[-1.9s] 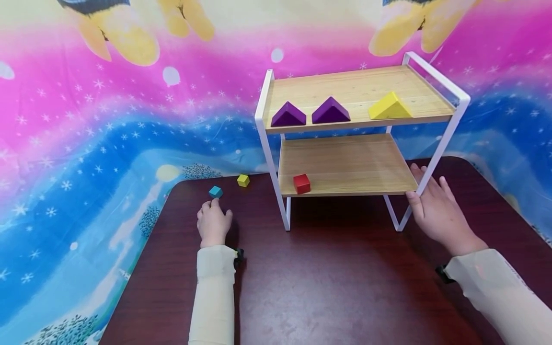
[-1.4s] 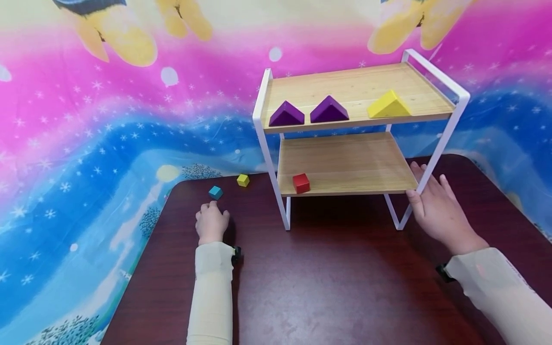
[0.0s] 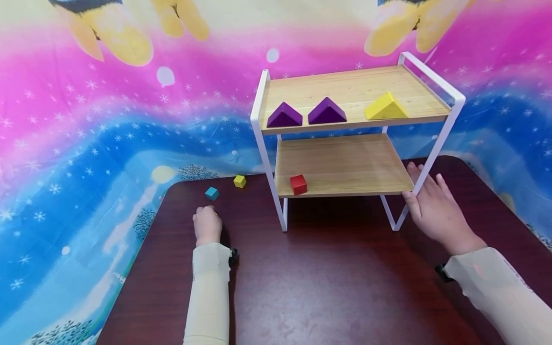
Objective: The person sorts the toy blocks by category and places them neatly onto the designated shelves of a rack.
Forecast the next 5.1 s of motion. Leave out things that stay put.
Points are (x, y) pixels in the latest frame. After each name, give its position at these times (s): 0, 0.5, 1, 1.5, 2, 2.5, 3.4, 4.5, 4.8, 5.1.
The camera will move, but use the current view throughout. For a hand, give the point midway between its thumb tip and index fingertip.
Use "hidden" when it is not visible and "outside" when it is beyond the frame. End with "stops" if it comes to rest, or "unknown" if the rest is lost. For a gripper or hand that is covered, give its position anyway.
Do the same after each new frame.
yellow cube block: hidden hidden hidden (214, 212) (215, 213) (213, 213) (220, 211) (231, 204) stops
left hand: (215, 213) (215, 212) (214, 212) (215, 211) (215, 211) (214, 211) (224, 208) (236, 200) stops

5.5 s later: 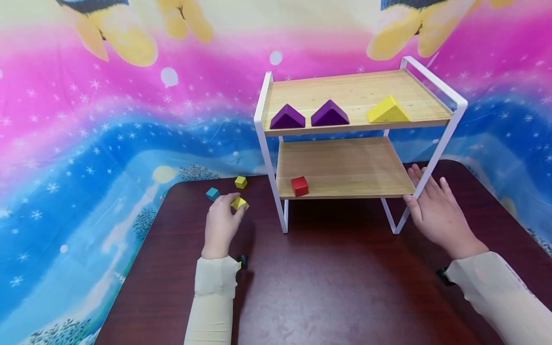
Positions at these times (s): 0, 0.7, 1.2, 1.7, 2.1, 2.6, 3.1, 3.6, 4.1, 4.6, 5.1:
yellow cube block: (239, 204) (243, 203) (245, 203) (248, 204) (252, 204) (255, 206) (265, 208) (272, 210) (281, 210) (288, 201) (295, 193)
left hand: (245, 201) (249, 200) (253, 202) (256, 203) (260, 203) (263, 205) (272, 208) (279, 210) (288, 210) (297, 201) (304, 194)

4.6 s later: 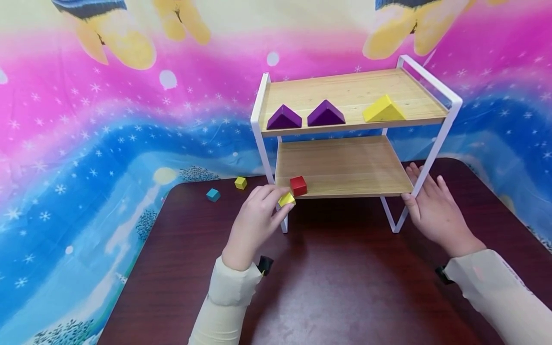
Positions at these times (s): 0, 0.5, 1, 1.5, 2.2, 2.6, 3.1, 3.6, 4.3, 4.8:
yellow cube block: (286, 200) (293, 193) (301, 187) (305, 182) (313, 179) (317, 180) (323, 182) (326, 183) stops
left hand: (295, 200) (302, 194) (309, 188) (313, 184) (320, 180) (325, 180) (331, 183) stops

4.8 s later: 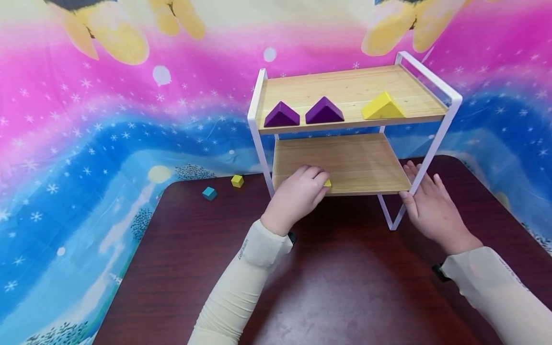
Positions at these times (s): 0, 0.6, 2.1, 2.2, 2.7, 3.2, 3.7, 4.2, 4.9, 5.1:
left hand: (332, 184) (330, 184) (312, 193) (309, 193) (293, 196) (280, 200) (270, 203) (255, 202) (247, 205) (243, 203)

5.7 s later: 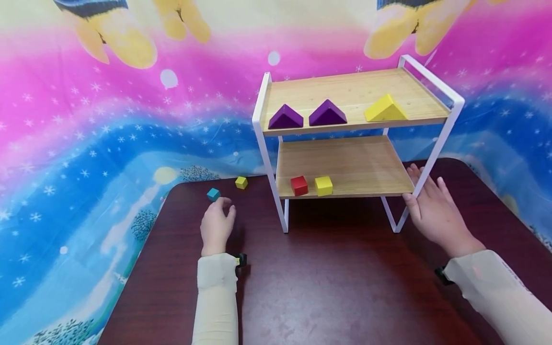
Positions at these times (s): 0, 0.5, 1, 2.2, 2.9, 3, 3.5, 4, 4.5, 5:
left hand: (234, 204) (227, 207) (219, 198) (207, 194) (214, 192) stops

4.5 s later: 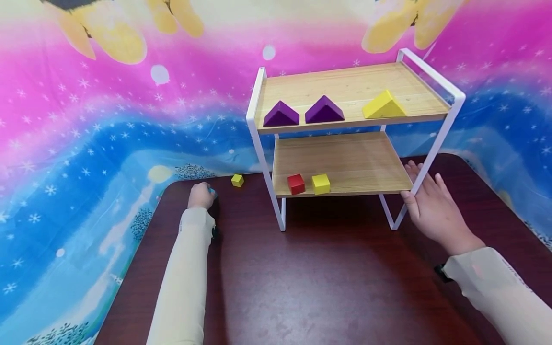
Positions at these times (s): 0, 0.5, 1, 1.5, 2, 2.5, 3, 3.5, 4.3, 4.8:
teal cube block: (212, 192) (213, 193) (212, 193) (211, 192) (215, 192) (218, 190) (222, 187) (223, 186) (226, 187) (231, 188)
left hand: (213, 192) (212, 190) (213, 190) (213, 188) (220, 189) (223, 187) (228, 183) (230, 183) (234, 184) (238, 185)

